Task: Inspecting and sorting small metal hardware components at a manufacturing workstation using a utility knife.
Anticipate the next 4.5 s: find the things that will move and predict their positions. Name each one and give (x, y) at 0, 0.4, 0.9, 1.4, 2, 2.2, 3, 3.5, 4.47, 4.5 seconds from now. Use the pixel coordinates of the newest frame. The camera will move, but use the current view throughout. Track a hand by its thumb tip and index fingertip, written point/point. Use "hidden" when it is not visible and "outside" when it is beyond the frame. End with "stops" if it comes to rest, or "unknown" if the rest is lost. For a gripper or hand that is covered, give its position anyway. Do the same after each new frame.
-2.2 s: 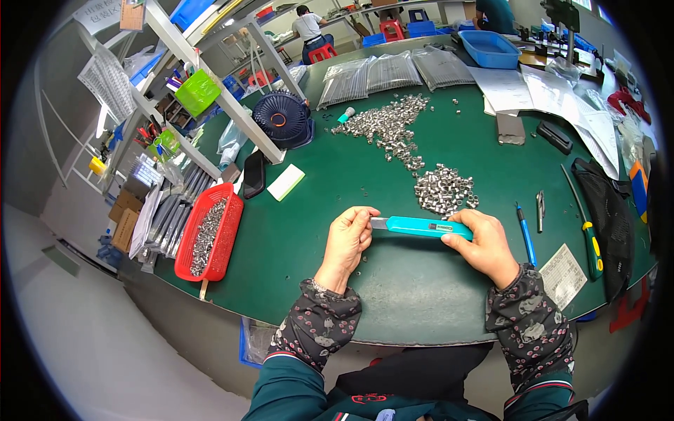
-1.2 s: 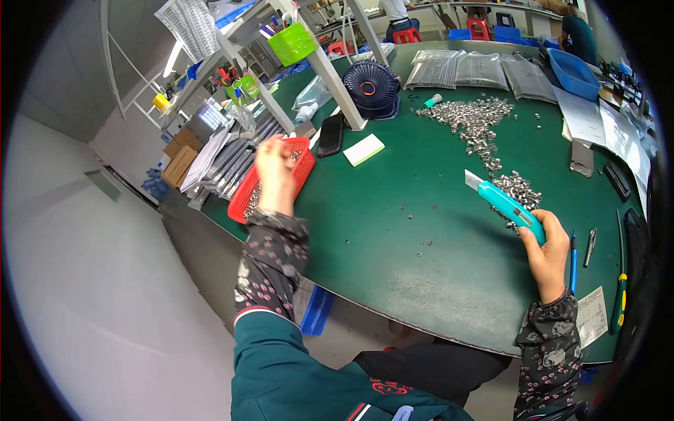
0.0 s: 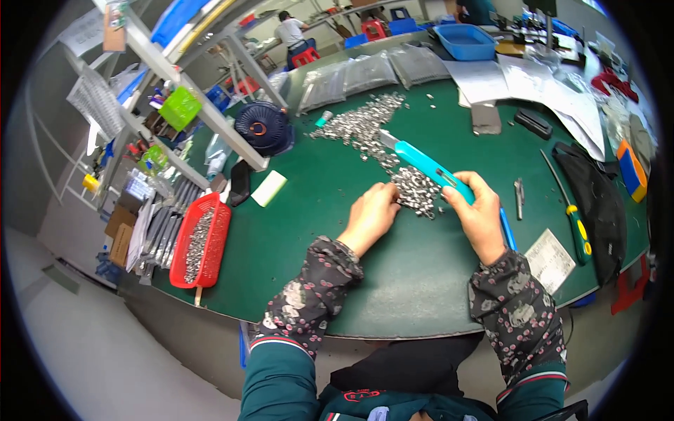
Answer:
teal utility knife: (429, 166) (427, 170) (404, 210) (402, 222) (401, 221) (400, 221) (400, 223) (398, 218) stops
small silver metal part: hidden hidden (345, 206) (349, 212) (351, 217) (351, 218) (350, 221) (348, 218) (345, 208) (345, 208)
left hand: (395, 207)/(393, 198) (396, 210)/(390, 204) (340, 206)/(344, 203) (342, 209)/(347, 208) (344, 209)/(349, 216) (342, 207)/(348, 218) (343, 207)/(347, 222) (343, 209)/(343, 229) (336, 208)/(342, 205) (336, 208)/(342, 205)
right hand: (446, 190)/(454, 180) (445, 194)/(453, 187) (428, 223)/(434, 208) (423, 232)/(428, 219) (426, 231)/(431, 215) (424, 231)/(431, 217) (427, 233)/(432, 213) (426, 230)/(433, 210) stops

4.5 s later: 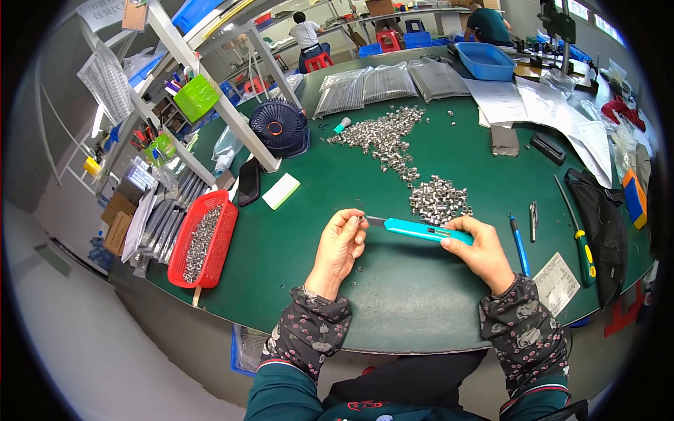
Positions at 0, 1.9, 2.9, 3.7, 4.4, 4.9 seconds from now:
small silver metal part: (362, 218) (364, 230) (372, 245) (362, 220) (368, 227) (368, 225)
left hand: (353, 217)/(359, 214) (360, 217)/(363, 234) (373, 231)/(359, 247) (353, 218)/(358, 216) (363, 222)/(368, 224) (359, 219)/(365, 224)

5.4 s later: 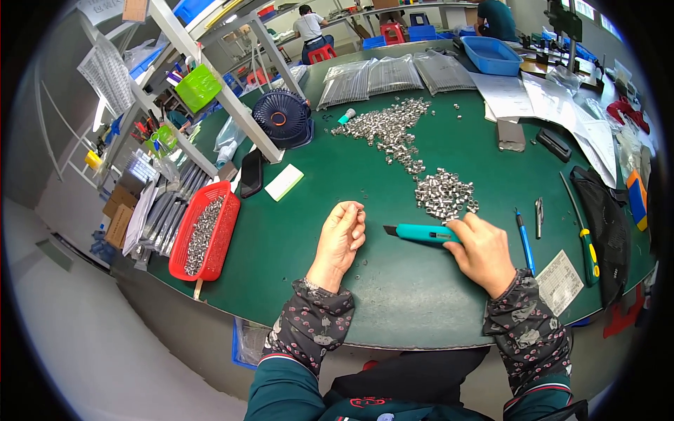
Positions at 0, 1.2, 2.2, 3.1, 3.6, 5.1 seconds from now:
teal utility knife: (427, 234) (421, 229) (422, 223) (449, 184) (449, 183) (424, 231)
left hand: (350, 205)/(359, 208) (363, 211)/(369, 210) (358, 209)/(365, 205) (378, 211)/(383, 212) (413, 208)/(408, 200) (365, 213)/(372, 213)
right hand: (451, 246)/(455, 229) (445, 243)/(450, 239) (447, 240)/(453, 229) (467, 213)/(477, 202) (467, 211)/(478, 200) (446, 246)/(453, 234)

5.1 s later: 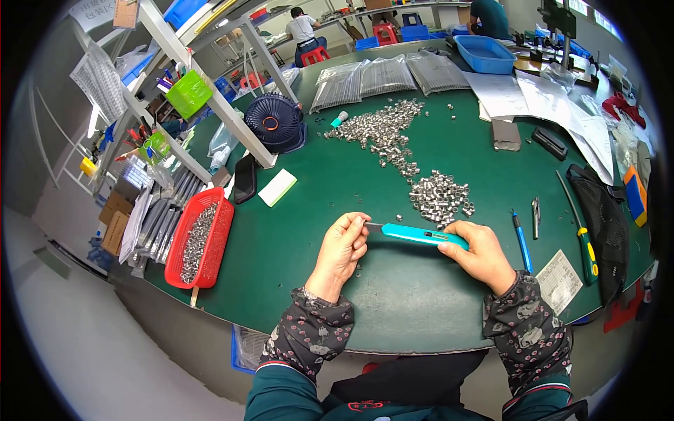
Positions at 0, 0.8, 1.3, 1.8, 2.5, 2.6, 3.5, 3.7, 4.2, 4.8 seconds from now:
teal utility knife: (418, 235) (421, 227) (417, 233) (421, 225) (418, 232) (418, 231) (418, 230) (419, 232) (434, 201) (428, 213)
small silver metal part: hidden hidden hidden hidden hidden hidden hidden hidden (397, 217) (379, 218)
left hand: (358, 218)/(365, 218) (354, 217)/(360, 211) (357, 218)/(362, 213) (352, 214)/(362, 211) (361, 220)/(364, 216) (361, 220)/(365, 217) (360, 220)/(364, 211) (363, 223)/(368, 216) (355, 217)/(363, 217) (395, 216)/(387, 211)
right hand: (441, 249)/(448, 237) (443, 243)/(450, 228) (442, 248)/(448, 232) (443, 242)/(450, 228) (443, 248)/(450, 233) (442, 246)/(451, 231) (444, 248)/(451, 232) (444, 247)/(451, 232) (456, 226)/(465, 211) unknown

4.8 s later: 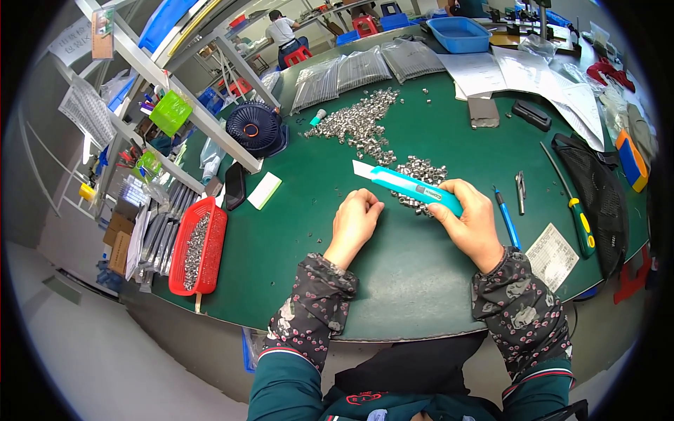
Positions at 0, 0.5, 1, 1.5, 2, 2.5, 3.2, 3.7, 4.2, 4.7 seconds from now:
teal utility knife: (405, 200) (401, 210) (400, 221) (399, 223) (398, 224) (393, 220) (400, 218) (396, 223) (394, 218) (403, 210)
small silver metal part: (360, 209) (344, 211) (346, 215) (346, 220) (345, 222) (343, 221) (332, 210) (341, 214) (342, 212) (337, 209)
left hand: (379, 206)/(371, 202) (339, 212)/(344, 206) (338, 211)/(346, 212) (339, 209)/(346, 220) (337, 208)/(344, 223) (336, 208)/(341, 224) (326, 209)/(331, 206) (336, 213)/(340, 208) (335, 210)/(342, 208) (330, 209)/(338, 205)

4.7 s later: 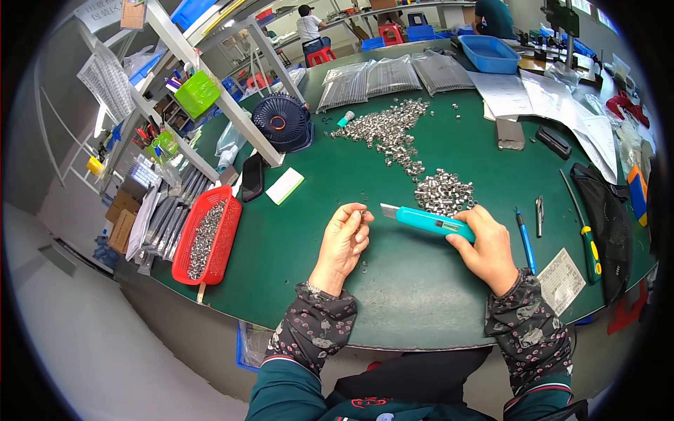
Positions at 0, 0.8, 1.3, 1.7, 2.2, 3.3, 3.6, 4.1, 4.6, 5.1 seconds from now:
teal utility knife: (429, 221) (423, 229) (425, 230) (430, 214) (425, 231) (423, 228) (423, 231) (427, 221) (424, 233) (455, 185)
left hand: (355, 212)/(363, 209) (367, 217)/(368, 209) (371, 222)/(371, 214) (370, 221)/(371, 214) (371, 222)/(372, 213) (366, 219)/(367, 209) (369, 221)/(366, 206) (370, 222)/(362, 202) (370, 223)/(362, 202) (414, 221)/(409, 219)
right hand: (452, 239)/(458, 222) (446, 242)/(449, 232) (448, 242)/(450, 233) (453, 237)/(461, 219) (449, 244)/(452, 233) (448, 244)/(451, 227) (448, 245)/(450, 231) (449, 240)/(457, 222) (448, 248)/(451, 232) (472, 211)/(476, 201)

